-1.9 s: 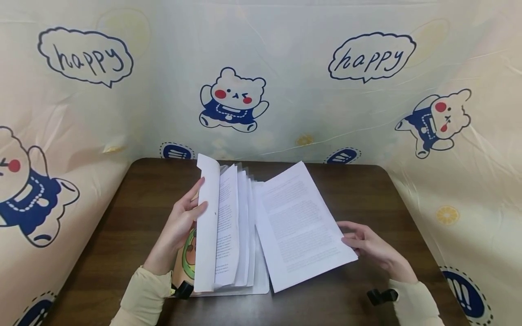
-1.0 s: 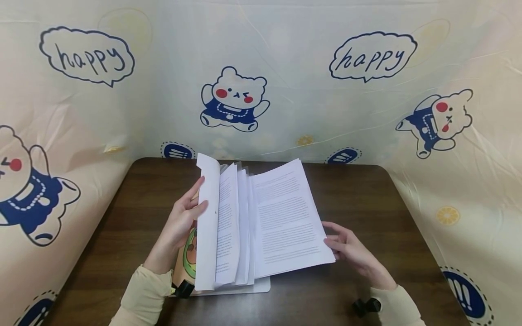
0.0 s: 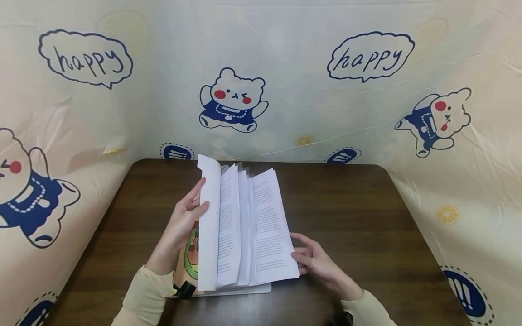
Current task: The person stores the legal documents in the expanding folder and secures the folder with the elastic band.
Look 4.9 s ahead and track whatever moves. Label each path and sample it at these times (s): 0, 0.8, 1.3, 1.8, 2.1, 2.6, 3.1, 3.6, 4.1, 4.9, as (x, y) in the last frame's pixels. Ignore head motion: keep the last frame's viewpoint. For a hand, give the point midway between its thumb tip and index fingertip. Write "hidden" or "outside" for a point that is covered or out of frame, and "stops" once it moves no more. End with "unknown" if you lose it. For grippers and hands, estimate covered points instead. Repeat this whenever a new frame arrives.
stack of printed white documents: (266, 228) (260, 231) (258, 233) (256, 234) hidden hidden hidden hidden hidden hidden
left hand: (198, 189) (199, 189) (200, 190) (201, 190) (205, 191) (212, 194) (219, 196) (229, 201) (241, 206) (254, 213)
right hand: (281, 246) (261, 249) (253, 252) (250, 255) (251, 255) (255, 254) (264, 248) (269, 250) (262, 264) (252, 276)

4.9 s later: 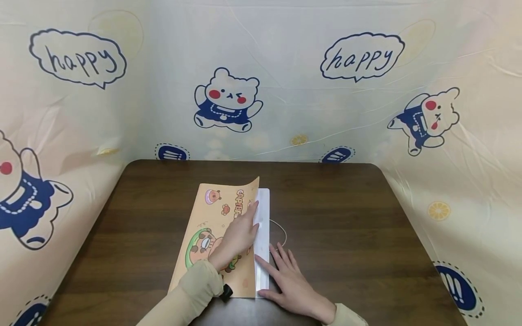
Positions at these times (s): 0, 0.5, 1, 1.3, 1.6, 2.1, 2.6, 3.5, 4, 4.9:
left hand: (250, 212) (255, 221) (257, 225) (254, 224) (240, 214) (202, 209) (188, 228) unknown
right hand: (248, 275) (247, 274) (246, 276) (246, 277) (246, 277) (247, 277) (246, 277) (276, 240) (261, 240) (249, 233)

